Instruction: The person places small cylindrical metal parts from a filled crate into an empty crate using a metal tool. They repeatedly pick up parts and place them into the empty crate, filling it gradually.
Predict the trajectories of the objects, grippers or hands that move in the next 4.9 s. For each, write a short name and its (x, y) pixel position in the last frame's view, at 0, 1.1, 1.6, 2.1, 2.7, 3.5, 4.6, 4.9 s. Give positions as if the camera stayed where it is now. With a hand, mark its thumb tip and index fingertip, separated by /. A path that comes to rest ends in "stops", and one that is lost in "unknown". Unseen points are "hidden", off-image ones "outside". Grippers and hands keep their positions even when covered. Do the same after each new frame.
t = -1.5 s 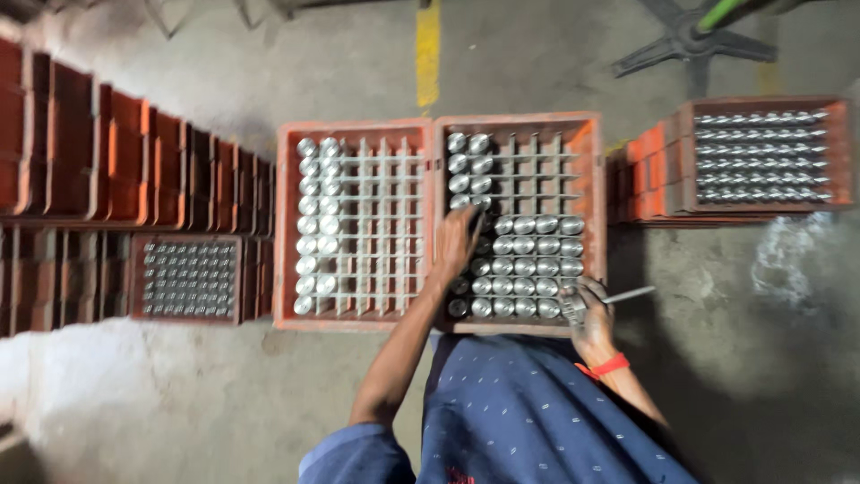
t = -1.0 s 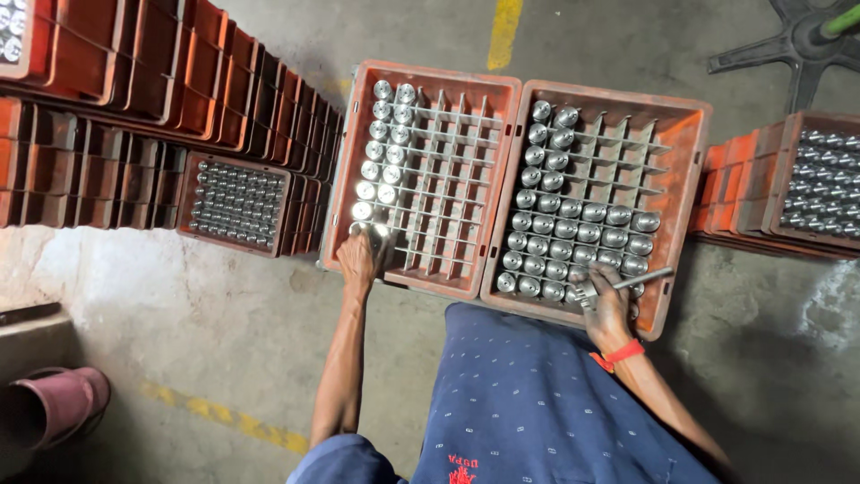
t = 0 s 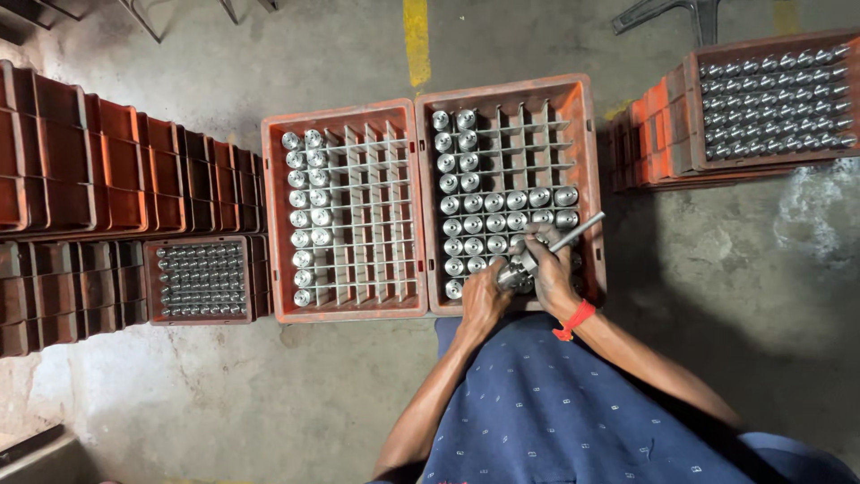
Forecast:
metal rod gauge tool: (560, 243) (612, 254) (581, 260) (542, 240) (599, 237) (622, 268) (541, 238) (563, 250)
cylindrical metal part: (509, 276) (494, 181) stops
cylindrical metal part: (321, 238) (321, 238) (324, 238) (468, 264) (516, 265) (492, 160) stops
cylindrical metal part: (321, 218) (321, 218) (321, 218) (321, 218) (321, 218) (322, 215) (496, 279) (520, 280)
left hand: (509, 288)/(506, 261) (444, 231)/(446, 198) (339, 238)/(314, 229) (486, 269)/(474, 253) (534, 275)/(518, 255) (357, 203)/(328, 184) (512, 290)/(497, 267) (528, 292)/(521, 271)
right hand: (527, 239)/(527, 230) (582, 243)/(583, 234) (551, 255)/(551, 248) (509, 241)/(506, 234) (568, 226)/(567, 219) (590, 254)/(590, 246) (505, 238)/(503, 231) (525, 244)/(523, 240)

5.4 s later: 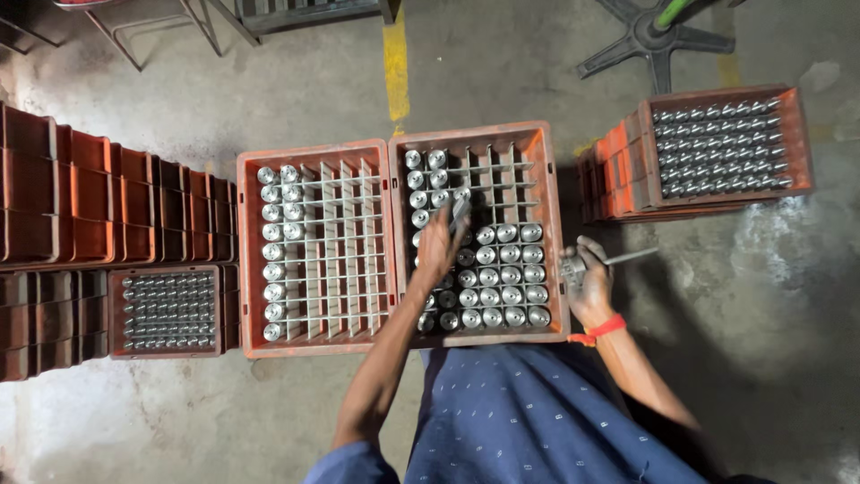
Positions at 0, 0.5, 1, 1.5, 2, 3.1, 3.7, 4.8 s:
metal rod gauge tool: (607, 262) (594, 289) (552, 295) (511, 262) (527, 273) (585, 273) (548, 288) (559, 259)
cylindrical metal part: (460, 204) (460, 176) stops
cylindrical metal part: (293, 231) (293, 231) (291, 233) (444, 295) (492, 309) (457, 158) stops
cylindrical metal part: (293, 211) (293, 211) (293, 211) (293, 211) (293, 211) (293, 211) (289, 214) (484, 293)
left hand: (467, 217)/(447, 195) (390, 218)/(381, 197) (311, 235)/(287, 224) (461, 302)/(448, 280) (504, 330)/(495, 307) (438, 198)/(433, 186) (314, 212)/(286, 202) (505, 305)/(489, 284)
right hand: (576, 244)/(576, 236) (578, 264)/(571, 265) (529, 286)/(517, 292) (477, 261)/(475, 257) (497, 275)/(493, 268) (559, 250)/(555, 250) (527, 275)/(514, 281) (526, 250)/(522, 242)

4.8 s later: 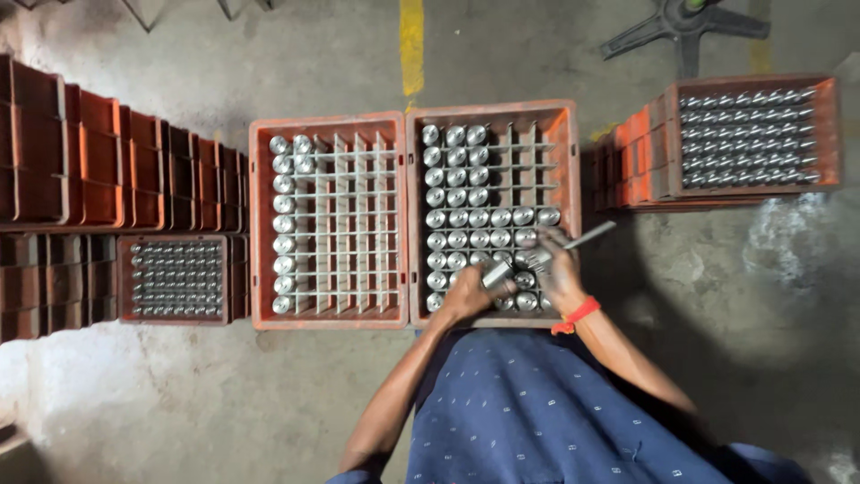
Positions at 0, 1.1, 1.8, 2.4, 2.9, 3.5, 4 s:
metal rod gauge tool: (572, 245) (570, 291) (526, 252) (624, 247) (603, 273) (581, 296) (538, 269)
cylindrical metal part: (496, 276) (500, 194) stops
cylindrical metal part: (304, 164) (307, 167) (485, 292) (484, 224) (501, 176) stops
cylindrical metal part: (302, 144) (302, 144) (302, 144) (302, 144) (302, 144) (308, 147) (389, 220)
left hand: (516, 288)/(499, 267) (324, 170)/(303, 155) (494, 313)/(492, 299) (498, 233)/(480, 210) (460, 194)/(457, 177) (333, 149)/(309, 137) (423, 216)/(412, 227)
right hand: (539, 235)/(536, 226) (544, 279)/(540, 270) (491, 255)/(487, 249) (593, 228)/(592, 218) (574, 260)/(573, 249) (556, 285)/(553, 274) (510, 264)/(506, 254)

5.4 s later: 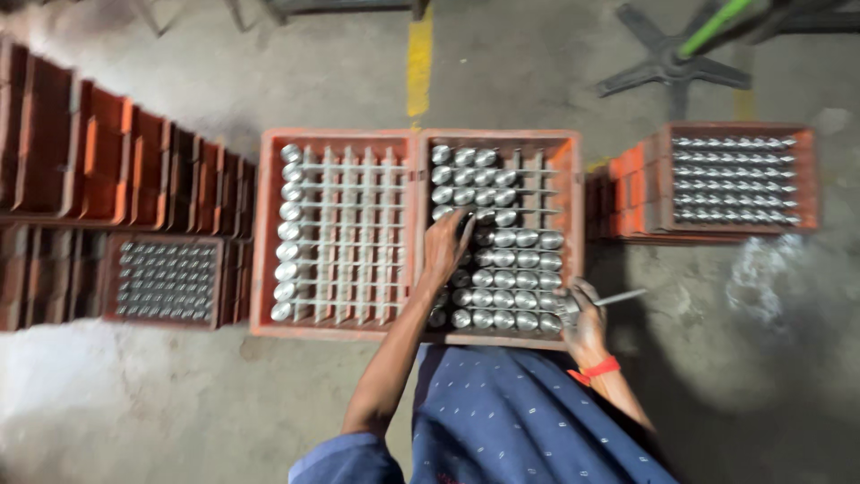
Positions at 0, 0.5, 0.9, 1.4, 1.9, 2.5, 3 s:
metal rod gauge tool: (601, 302) (563, 286) (534, 289) (525, 291) (625, 287) (598, 303) (548, 301)
cylindrical metal part: (284, 292) (290, 290) (309, 297) (488, 319) (491, 199) (510, 158) (510, 158)
left hand: (471, 220)/(470, 207) (295, 285)/(283, 277) (343, 292)/(331, 287) (499, 334)/(490, 311) (497, 208)/(482, 177) (352, 278)/(349, 256) (293, 319)/(267, 315)
right hand: (573, 285)/(572, 276) (533, 280)/(531, 272) (505, 290)/(501, 281) (491, 286)/(488, 280) (596, 269)/(596, 258) (568, 290)/(567, 280) (518, 296)/(515, 288)

